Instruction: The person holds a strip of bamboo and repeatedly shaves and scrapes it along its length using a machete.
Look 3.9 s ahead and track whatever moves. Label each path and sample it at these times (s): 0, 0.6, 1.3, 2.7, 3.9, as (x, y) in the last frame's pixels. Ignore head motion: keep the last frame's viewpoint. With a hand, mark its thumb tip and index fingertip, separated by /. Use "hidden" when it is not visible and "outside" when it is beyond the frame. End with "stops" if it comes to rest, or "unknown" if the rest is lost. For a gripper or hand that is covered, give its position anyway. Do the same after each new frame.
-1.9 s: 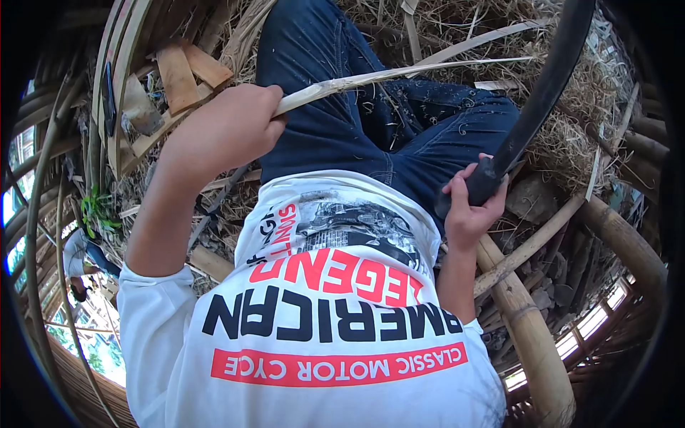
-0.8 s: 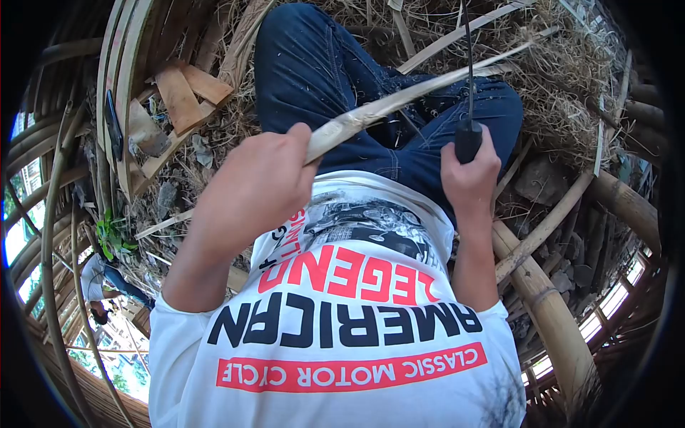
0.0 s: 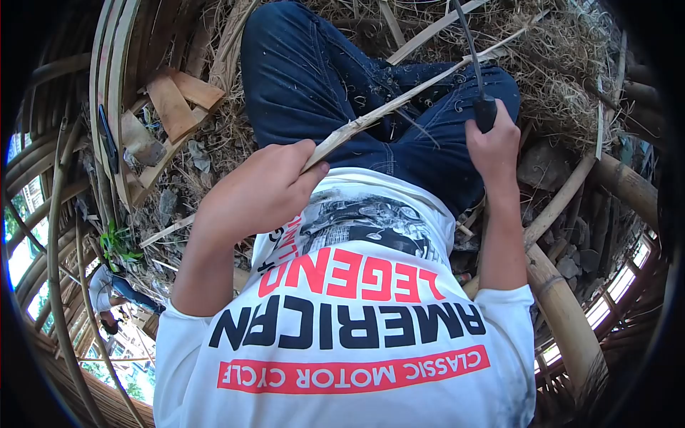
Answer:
machete with black handle: (470, 43) (418, 54) (351, 77) (435, 66) (395, 77)
left hand: (323, 169)/(304, 175) (335, 170)/(314, 180) (325, 167)/(309, 163) (326, 169)/(305, 171) (320, 168)/(306, 161)
right hand: (472, 115)/(480, 108) (443, 127)/(451, 113) (413, 173)/(422, 151) (462, 139)/(471, 129) (441, 160)/(448, 146)

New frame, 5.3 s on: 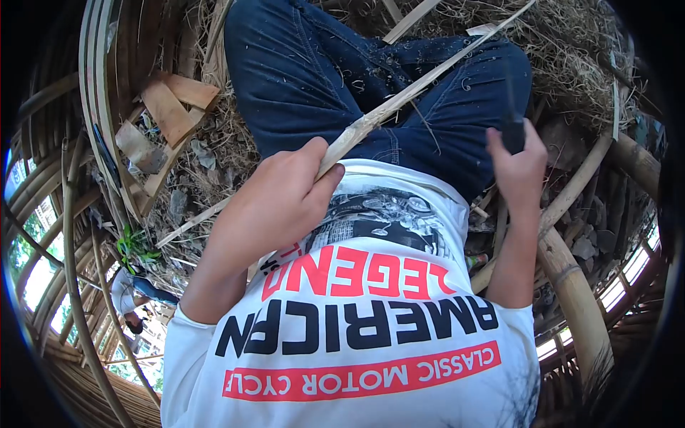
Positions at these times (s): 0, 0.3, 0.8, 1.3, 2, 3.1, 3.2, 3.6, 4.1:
long thin bamboo strip: (405, 96) (407, 93) (404, 95) (409, 96) (406, 116) (399, 97) (393, 99) (390, 97) (390, 88)
machete with black handle: (510, 75) (347, 70) (448, 42) (451, 61) (532, 46) (372, 44) (451, 44) (498, 60) (389, 58)
left hand: (335, 166)/(316, 174) (340, 169)/(319, 178) (333, 174)/(321, 184) (345, 168)/(329, 179) (331, 190)/(315, 194) (330, 167)/(310, 166) (316, 178)/(295, 175) (324, 170)/(303, 174) (311, 172)/(292, 164)
right hand: (490, 130)/(501, 125) (443, 158)/(454, 147) (491, 112)/(497, 108) (474, 147)/(480, 137) (540, 107)/(544, 105) (467, 129)/(472, 116) (490, 120)/(496, 108) (508, 136)/(513, 125) (499, 126)/(496, 110)

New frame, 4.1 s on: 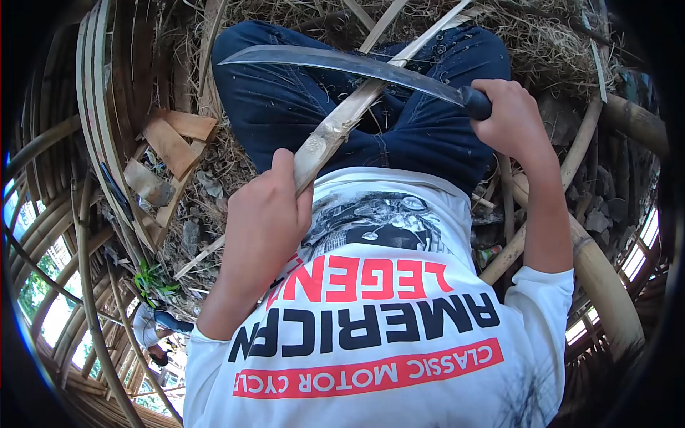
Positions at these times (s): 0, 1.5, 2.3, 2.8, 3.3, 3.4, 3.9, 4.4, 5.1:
long thin bamboo strip: (366, 94) (363, 101) (387, 94) (383, 102) (390, 95) (392, 95) (393, 95) (387, 100) (393, 95)
machete with black handle: (364, 66) (459, 25) (334, 85) (442, 39) (489, 13) (470, 27) (310, 106) (348, 62) (419, 34)
left hand: (306, 183)/(287, 178) (305, 192)/(300, 202) (332, 184)/(345, 201) (333, 183)/(341, 203) (322, 191)/(331, 206) (327, 188)/(336, 203) (339, 184)/(349, 198) (343, 190)/(346, 198) (344, 193)/(345, 193)
right hand: (479, 111)/(474, 96) (489, 83)/(491, 75) (436, 150)/(438, 135) (493, 102)/(496, 94) (509, 71)/(511, 66) (488, 86)/(490, 79) (420, 149)/(422, 138) (447, 122)/(451, 115) (464, 114)/(466, 107)

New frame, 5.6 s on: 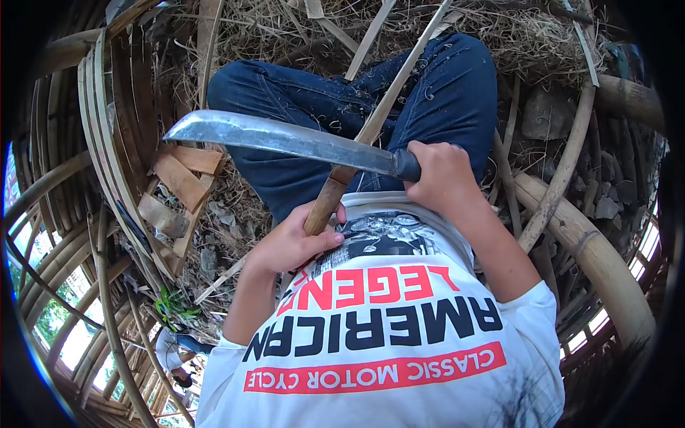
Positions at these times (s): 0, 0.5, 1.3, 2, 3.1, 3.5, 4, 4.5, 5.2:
machete with black handle: (302, 141) (431, 39) (349, 73) (467, 3) (305, 136) (419, 34) (417, 30) (397, 34) (379, 46)
left hand: (347, 240)/(343, 219) (342, 245)/(337, 226) (346, 244)/(340, 223) (336, 257)/(329, 238) (345, 243)/(334, 231) (346, 246)/(333, 232) (343, 245)/(331, 228) (346, 251)/(334, 233) (342, 245)/(333, 229)
right hand: (409, 176)/(413, 163) (483, 98)/(485, 95) (440, 124)/(445, 117) (494, 52)/(501, 47) (410, 180)/(417, 167) (480, 103)/(485, 97) (482, 97)/(485, 93) (474, 95)/(476, 87) (466, 107)/(468, 98)

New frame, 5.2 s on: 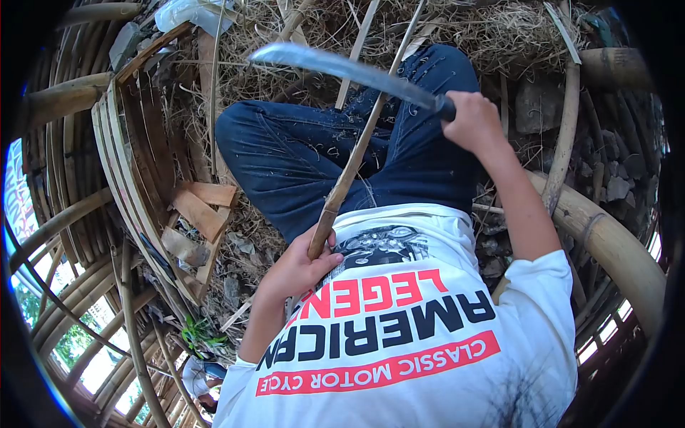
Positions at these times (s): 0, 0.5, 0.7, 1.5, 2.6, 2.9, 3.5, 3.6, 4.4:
machete with black handle: (359, 73) (377, 58) (312, 160) (455, 29) (402, 29) (331, 118) (428, 2) (386, 37) (407, 32)
left hand: (343, 259)/(335, 246) (344, 255)/(335, 243) (347, 251)/(337, 239) (347, 257)/(336, 246) (345, 249)/(335, 239) (345, 246)/(336, 235) (343, 255)/(332, 246) (343, 251)/(332, 242) (347, 246)/(333, 237)
right hand: (447, 116)/(449, 107) (445, 119)/(447, 108) (410, 193)/(410, 181) (485, 88)/(486, 86) (468, 84)/(470, 77) (423, 164)/(427, 151) (466, 66)/(473, 63) (449, 106)/(456, 97) (461, 97)/(463, 88)

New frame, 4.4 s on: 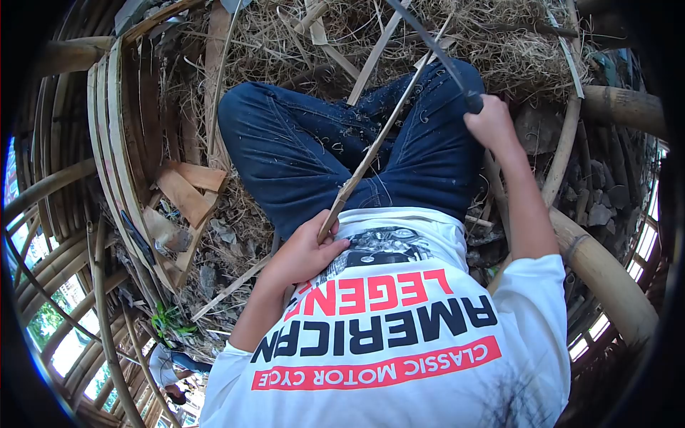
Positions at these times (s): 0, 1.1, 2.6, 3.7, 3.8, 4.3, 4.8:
long thin bamboo strip: (376, 146) (368, 157) (377, 151) (376, 149) (373, 148) (378, 124) (379, 129)
machete with black handle: (430, 43) (421, 66) (405, 42) (452, 8) (451, 11) (343, 94) (418, 27)
left hand: (349, 244)/(335, 234) (340, 254)/(331, 243) (341, 253)/(329, 242) (337, 254)/(326, 245) (330, 255)/(319, 246) (340, 229)/(322, 222) (342, 224)/(326, 225)
right hand: (471, 113)/(473, 104) (458, 126)/(461, 119) (463, 114)/(463, 108) (477, 77)/(483, 76) (477, 81)/(486, 80) (412, 167)/(424, 153) (443, 92)/(460, 106)

